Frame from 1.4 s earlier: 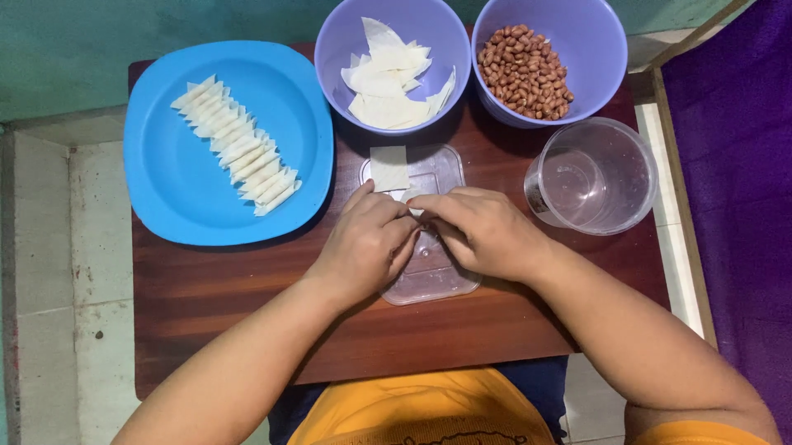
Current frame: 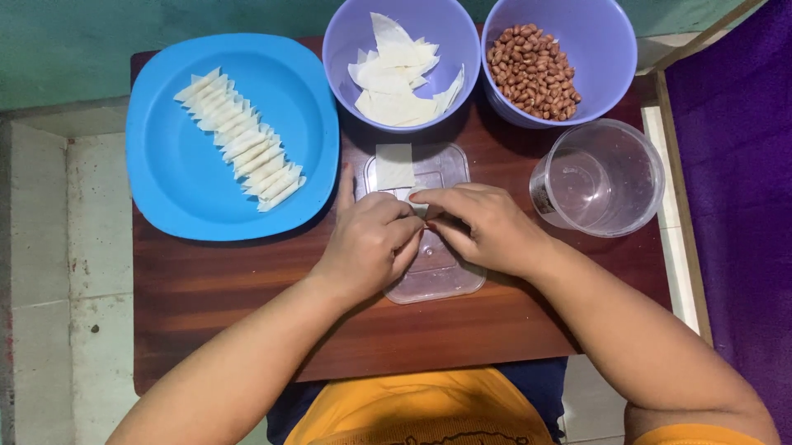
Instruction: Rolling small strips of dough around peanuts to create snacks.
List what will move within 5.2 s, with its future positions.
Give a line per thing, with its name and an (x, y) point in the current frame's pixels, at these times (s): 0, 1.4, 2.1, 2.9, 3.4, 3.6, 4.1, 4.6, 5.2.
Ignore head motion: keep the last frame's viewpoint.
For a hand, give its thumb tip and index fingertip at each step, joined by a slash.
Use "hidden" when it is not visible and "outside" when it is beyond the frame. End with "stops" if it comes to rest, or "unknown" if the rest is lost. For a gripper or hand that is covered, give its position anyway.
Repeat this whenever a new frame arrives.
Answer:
right hand: (432, 222)/(413, 198) (427, 220)/(407, 188) (429, 218)/(407, 184) (439, 214)/(413, 173) (450, 209)/(413, 171) (448, 212)/(413, 174) (443, 212)/(412, 174) (436, 216)/(411, 177) (453, 209)/(417, 168)

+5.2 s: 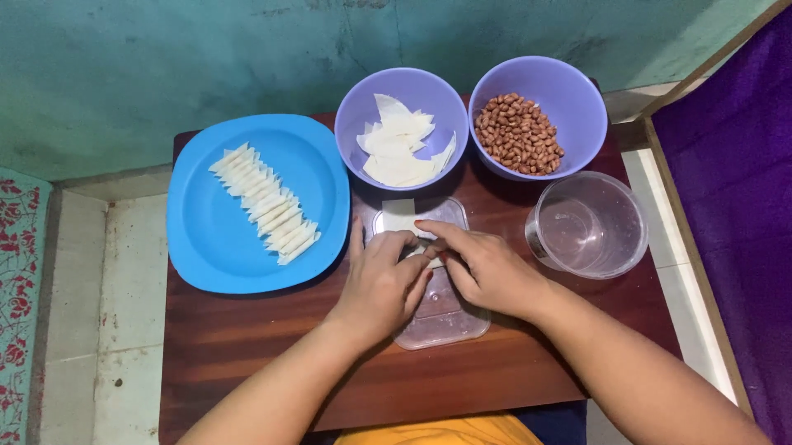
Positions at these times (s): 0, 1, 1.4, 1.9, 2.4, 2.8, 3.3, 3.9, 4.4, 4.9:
dough wrapper with peanut filling: (428, 253) (426, 254) (426, 253) (423, 253) (425, 255) (431, 259) (423, 252) (426, 256) (428, 261) (435, 272)
left hand: (428, 271)/(426, 262) (429, 275)/(426, 267) (426, 272)/(424, 267) (425, 272)/(422, 268) (429, 271)/(425, 265) (426, 271)/(422, 268) (423, 272)/(422, 266) (426, 271)/(424, 262) (426, 273)/(424, 262) (429, 296)/(425, 261)
right hand: (453, 257)/(418, 222) (446, 261)/(418, 224) (439, 269)/(418, 229) (439, 266)/(416, 229) (438, 271)/(413, 232) (443, 271)/(418, 229) (435, 265)/(414, 231) (434, 266)/(413, 230) (436, 269)/(413, 235) (450, 246)/(428, 231)

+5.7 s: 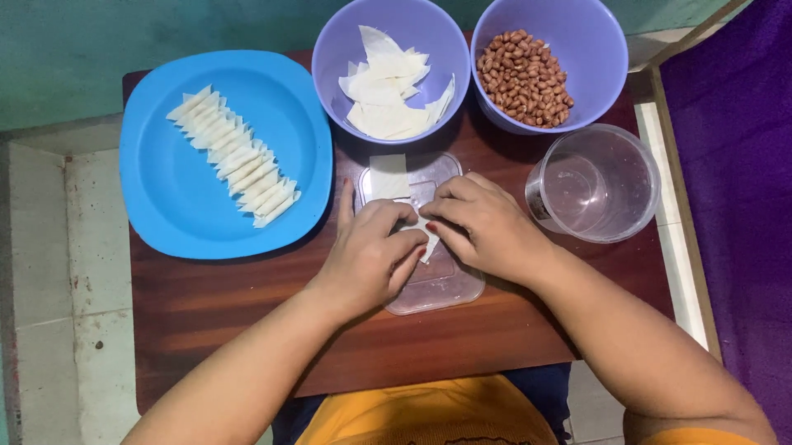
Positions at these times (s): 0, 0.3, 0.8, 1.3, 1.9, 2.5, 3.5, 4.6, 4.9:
right hand: (430, 224)/(428, 214) (429, 225)/(427, 214) (428, 223)/(426, 214) (427, 223)/(427, 213) (439, 241)/(435, 237) (429, 267)/(439, 263) (426, 250)/(444, 253) (430, 247)/(434, 243) (429, 246)/(431, 242)

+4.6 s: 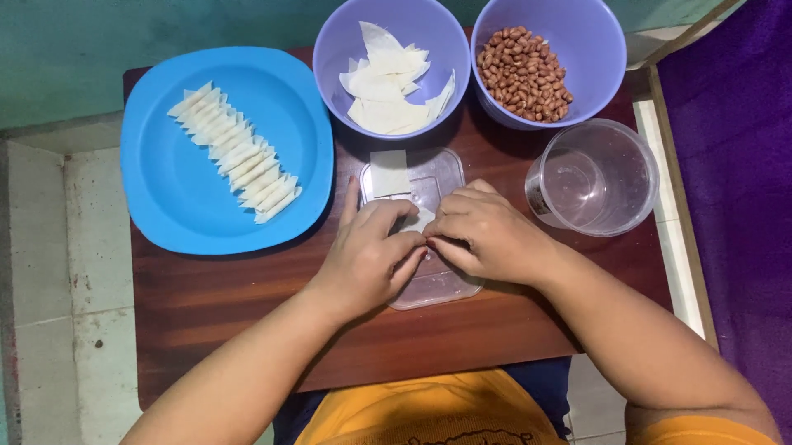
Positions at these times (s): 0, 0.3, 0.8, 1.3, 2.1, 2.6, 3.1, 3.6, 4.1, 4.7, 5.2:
dough wrapper with peanut filling: (420, 225) (419, 224) (422, 227) (423, 225) (424, 226) (425, 225) (427, 228) (436, 230) (435, 231) (430, 229) (429, 229)
left hand: (422, 249)/(421, 242) (423, 245)/(418, 239) (422, 244)/(419, 234) (422, 243)/(419, 233) (422, 239)/(421, 231) (425, 235)/(422, 225) (427, 237)/(423, 226) (427, 240)/(425, 231) (430, 243)/(428, 231) (429, 238)/(425, 229) (427, 232)/(421, 226)
right hand: (431, 242)/(435, 238) (430, 241)/(432, 237) (442, 241)/(434, 239) (436, 242)/(440, 239) (436, 234)/(438, 232) (433, 239)/(446, 233) (435, 236)/(444, 231) (455, 221)/(441, 219) (451, 224)/(440, 226) (439, 239)/(445, 230) (437, 234)/(444, 228)

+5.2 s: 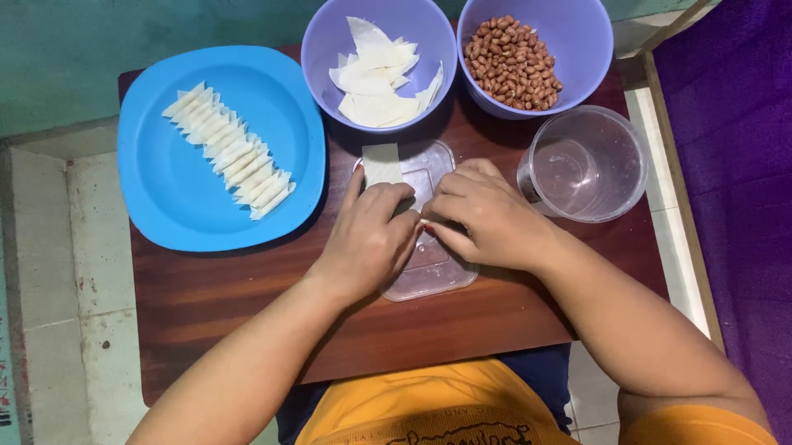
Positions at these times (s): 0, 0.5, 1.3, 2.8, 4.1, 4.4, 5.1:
dough wrapper with peanut filling: (422, 220) (421, 215) (422, 219) (422, 220) (213, 141) (218, 141) (222, 142)
left hand: (420, 224)/(414, 218) (419, 224)/(416, 216) (419, 228)/(413, 219) (416, 233)/(422, 221) (209, 147)/(215, 141) (213, 146)/(217, 143) (219, 145)/(222, 144)
right hand: (429, 225)/(437, 219) (428, 220)/(431, 214) (427, 225)/(428, 219) (422, 224)/(417, 219) (421, 214)/(417, 198) (420, 218)/(413, 203) (420, 224)/(415, 208)

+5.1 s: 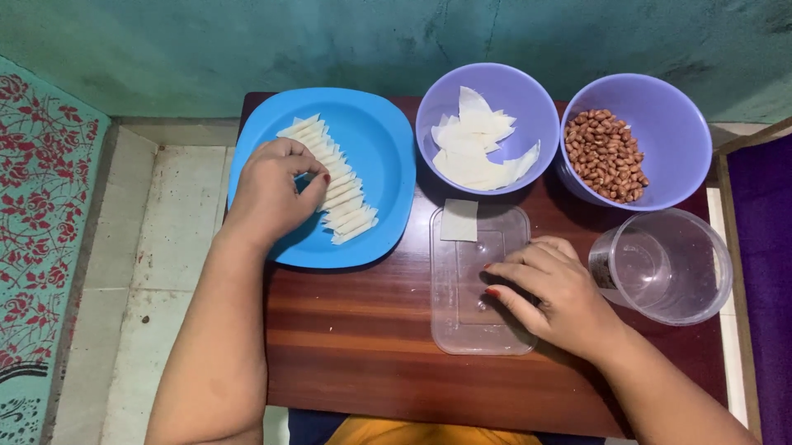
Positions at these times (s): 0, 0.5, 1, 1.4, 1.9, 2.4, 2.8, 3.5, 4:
square dough wrapper: (459, 220) (459, 220) (459, 220) (459, 220) (464, 219) (472, 212) (486, 244) (475, 251) (478, 261)
left hand: (321, 174)/(324, 174) (324, 177)/(325, 177) (324, 174)/(327, 174) (318, 165)/(323, 166) (452, 240)/(454, 240) (463, 236)/(478, 231) (472, 258)/(471, 221) (479, 259)/(476, 236) (480, 271)/(489, 248)
right hand: (492, 287)/(489, 271) (491, 287)/(490, 271) (490, 289)/(488, 273) (493, 286)/(489, 272) (499, 278)/(496, 264) (500, 280)/(496, 267) (510, 290)/(505, 269) (475, 271)/(472, 245) (486, 266)/(478, 262)

